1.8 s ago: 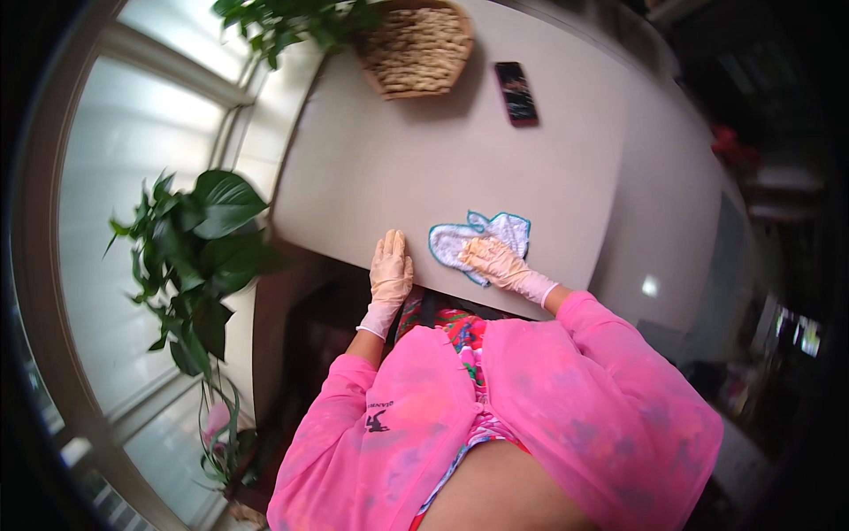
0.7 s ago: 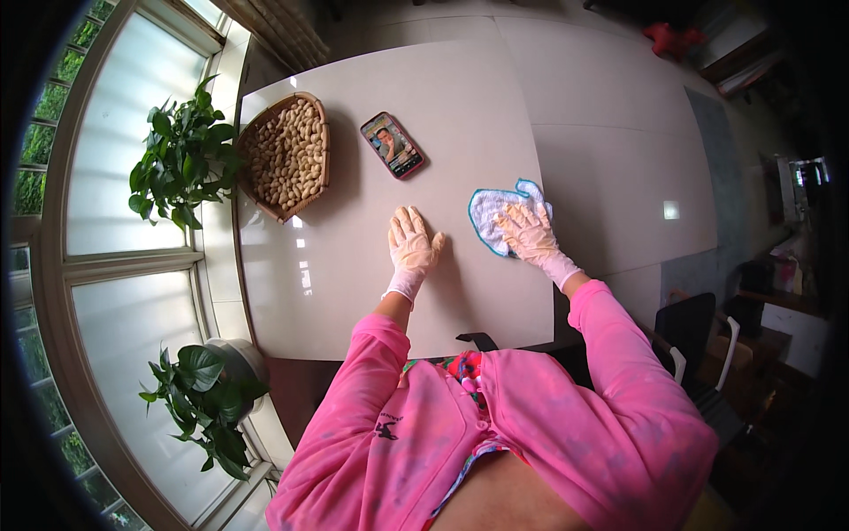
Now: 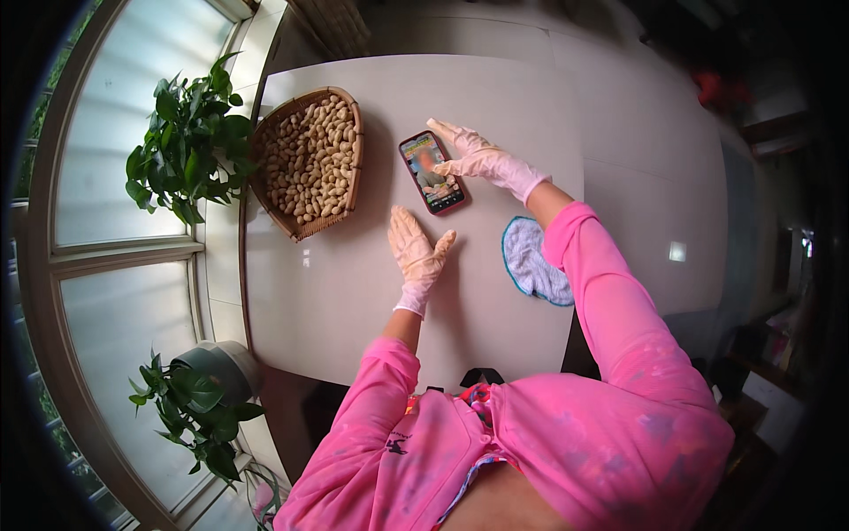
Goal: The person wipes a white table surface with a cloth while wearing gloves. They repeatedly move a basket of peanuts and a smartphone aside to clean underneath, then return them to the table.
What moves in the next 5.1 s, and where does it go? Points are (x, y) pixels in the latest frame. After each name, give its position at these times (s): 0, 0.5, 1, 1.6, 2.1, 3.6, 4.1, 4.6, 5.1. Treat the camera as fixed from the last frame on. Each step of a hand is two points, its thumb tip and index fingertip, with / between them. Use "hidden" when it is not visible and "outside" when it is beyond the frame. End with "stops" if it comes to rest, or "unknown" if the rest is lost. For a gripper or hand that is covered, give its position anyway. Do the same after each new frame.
white cloth with teal trim: (536, 262) (536, 262) (536, 235) (555, 117) (560, 115) (476, 363) (454, 347) (449, 314) (501, 248)
left hand: (452, 235)/(404, 208) (446, 218)/(412, 188) (443, 216)/(407, 189) (444, 222)/(403, 194) (447, 242)/(412, 218) (435, 351)/(451, 340) (402, 334)/(409, 322) (438, 348)/(439, 318) (492, 283)/(500, 249)
right hand: (439, 173)/(435, 123) (446, 126)/(443, 109) (526, 242)/(516, 216) (555, 134)/(564, 114) (549, 140)/(557, 115) (509, 339)/(491, 331) (510, 318)/(505, 306) (455, 333)/(453, 308) (511, 258)/(512, 232)

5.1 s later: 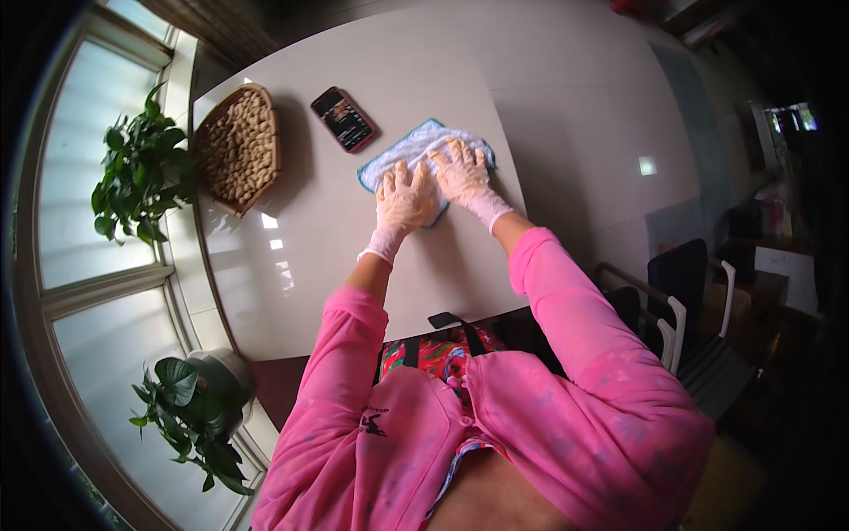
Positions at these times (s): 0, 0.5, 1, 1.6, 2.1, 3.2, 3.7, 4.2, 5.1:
white cloth with teal trim: (424, 165) (491, 224) (432, 270) (277, 295) (281, 303) (420, 250) (313, 253) (279, 305) (462, 261)
left hand: (430, 200)/(424, 166) (485, 272)/(500, 248) (415, 312)/(419, 288) (291, 331)/(272, 317) (306, 331)/(287, 313) (373, 300)/(374, 284) (320, 341)/(311, 329) (316, 374)/(309, 364) (389, 304)/(372, 277)
right hand: (441, 173)/(434, 152) (505, 256)/(499, 234) (438, 296)/(429, 273) (303, 313)/(277, 302) (320, 305)/(295, 302) (416, 286)/(419, 240) (322, 284)/(299, 257) (293, 354)/(275, 353) (475, 285)/(460, 281)

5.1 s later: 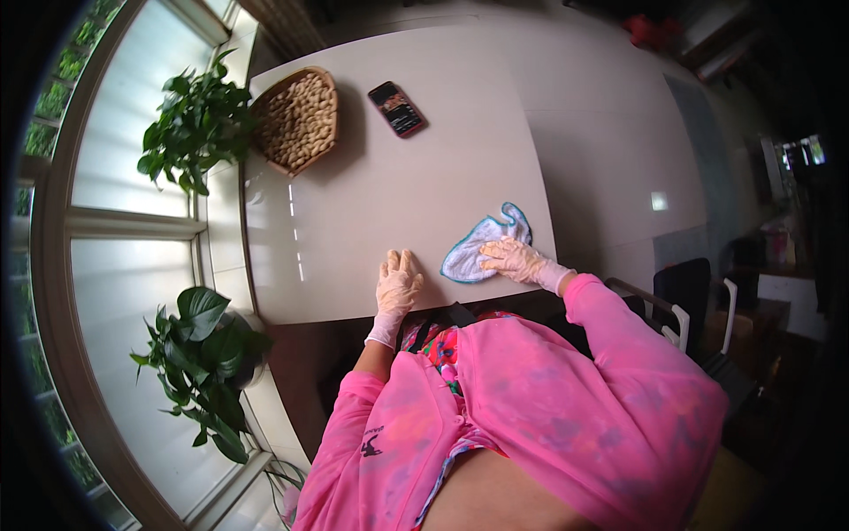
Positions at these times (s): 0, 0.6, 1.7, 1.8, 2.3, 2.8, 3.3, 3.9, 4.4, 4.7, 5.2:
white cloth with teal trim: (487, 247) (539, 132) (485, 190) (435, 233) (440, 189) (507, 229) (452, 233) (318, 225) (387, 275) (504, 242) (516, 244)
left hand: (417, 279)/(405, 251) (434, 282)/(412, 242) (428, 282)/(408, 248) (418, 280)/(396, 250) (405, 290)/(372, 263) (401, 286)/(373, 260) (396, 293)/(379, 281) (329, 334)/(332, 333) (345, 321)/(348, 320) (388, 301)/(388, 299) (416, 297)/(412, 293)
right hand: (497, 270)/(483, 264) (545, 136)/(543, 132) (470, 203)/(458, 189) (429, 253)/(415, 242) (447, 187)/(437, 176) (510, 248)/(511, 227) (449, 243)/(439, 223) (321, 240)/(310, 228) (411, 288)/(385, 285) (507, 263)/(492, 248) (523, 262)/(509, 246)

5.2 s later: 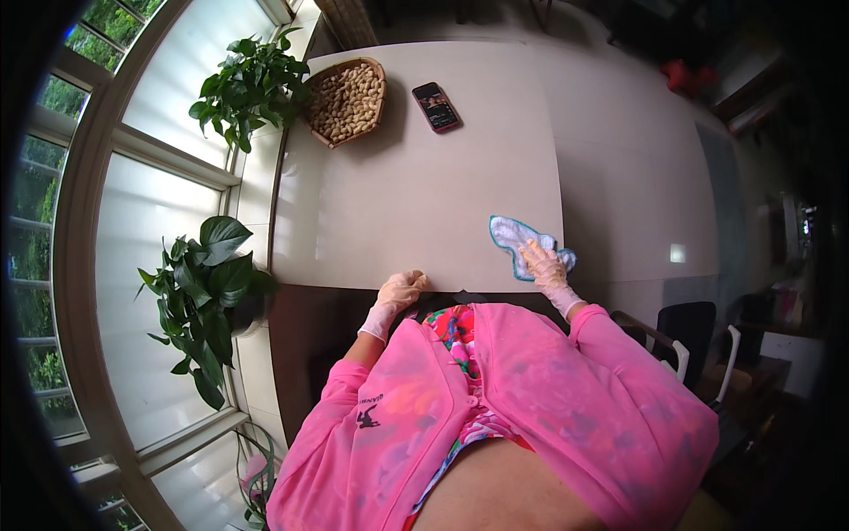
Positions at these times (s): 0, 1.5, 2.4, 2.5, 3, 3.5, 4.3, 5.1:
white cloth with teal trim: (528, 248) (424, 231) (471, 231) (475, 229) (456, 227) (461, 227) (393, 186) (399, 151)
left hand: (425, 277)/(422, 276) (403, 204)/(421, 208) (423, 213)/(430, 209) (425, 212)/(432, 208) (424, 243)/(415, 220) (447, 249)/(456, 225) (400, 200)/(391, 173) (421, 161)/(415, 141)
right hand: (533, 268)/(522, 249) (444, 234)/(456, 215) (538, 221)/(531, 218) (539, 213)/(533, 207) (503, 246)/(499, 235) (476, 263)/(476, 246) (490, 270)/(486, 264) (492, 275)/(489, 269)

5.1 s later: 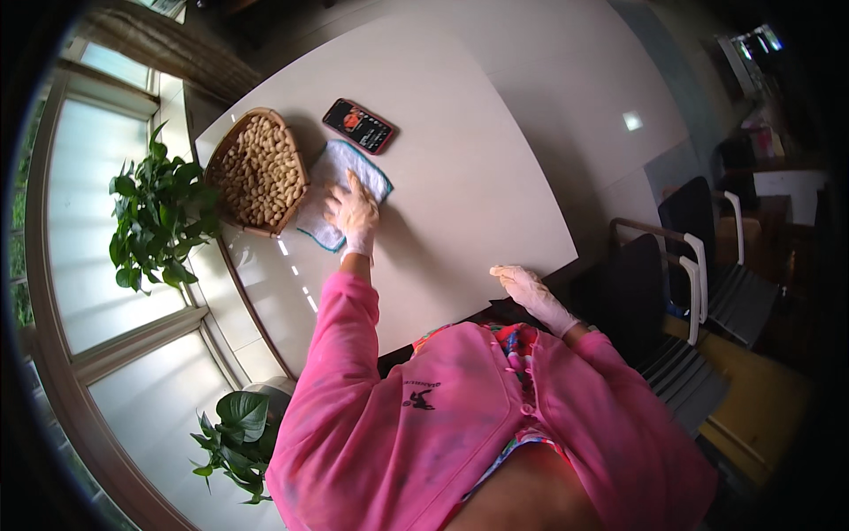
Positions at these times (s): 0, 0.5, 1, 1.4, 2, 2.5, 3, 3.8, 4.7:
white cloth with teal trim: (341, 194) (454, 180) (518, 240) (350, 277) (262, 261) (276, 262) (414, 231) (409, 238) (429, 241)
left hand: (369, 191)/(351, 173) (493, 185)/(480, 157) (522, 267)/(528, 239) (378, 287)/(349, 270) (270, 236)/(248, 238) (304, 239)/(279, 234) (437, 251)/(429, 234) (399, 271)/(383, 276) (405, 285)/(388, 279)
right hand: (503, 278)/(497, 271) (540, 283)/(533, 280) (556, 288)/(549, 283) (516, 284)/(507, 273) (510, 279)/(505, 272) (478, 254)/(473, 247) (449, 236)/(445, 221) (434, 241)/(436, 231) (486, 236)/(489, 215)

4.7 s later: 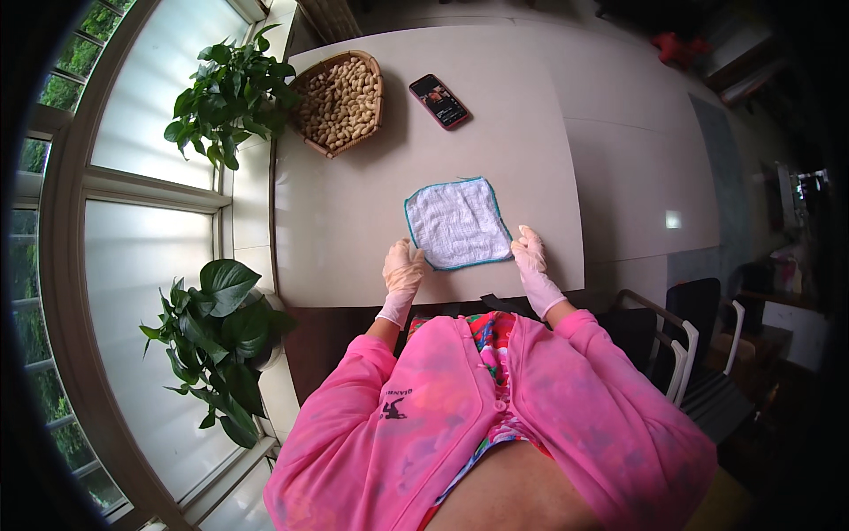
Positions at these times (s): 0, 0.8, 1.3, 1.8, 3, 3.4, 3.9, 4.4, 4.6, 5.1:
white cloth with teal trim: (458, 224) (456, 198) (533, 211) (478, 206) (353, 215) (396, 152) (430, 188) (467, 205) (479, 184) (530, 247)
left hand: (422, 252)/(408, 241) (459, 222)/(443, 182) (527, 235)/(533, 209) (463, 227)/(460, 199) (384, 225)/(349, 210) (418, 172)/(394, 146) (443, 217)/(433, 187) (478, 224)/(477, 198) (499, 205)/(491, 177) (528, 288)/(538, 270)
right hand: (508, 243)/(517, 226) (472, 209)/(466, 186) (544, 232)/(543, 211) (484, 227)/(482, 203) (389, 208)/(374, 188) (418, 145)/(413, 127) (466, 210)/(457, 187) (484, 206)/(488, 180) (502, 187)/(504, 163) (536, 279)/(549, 252)

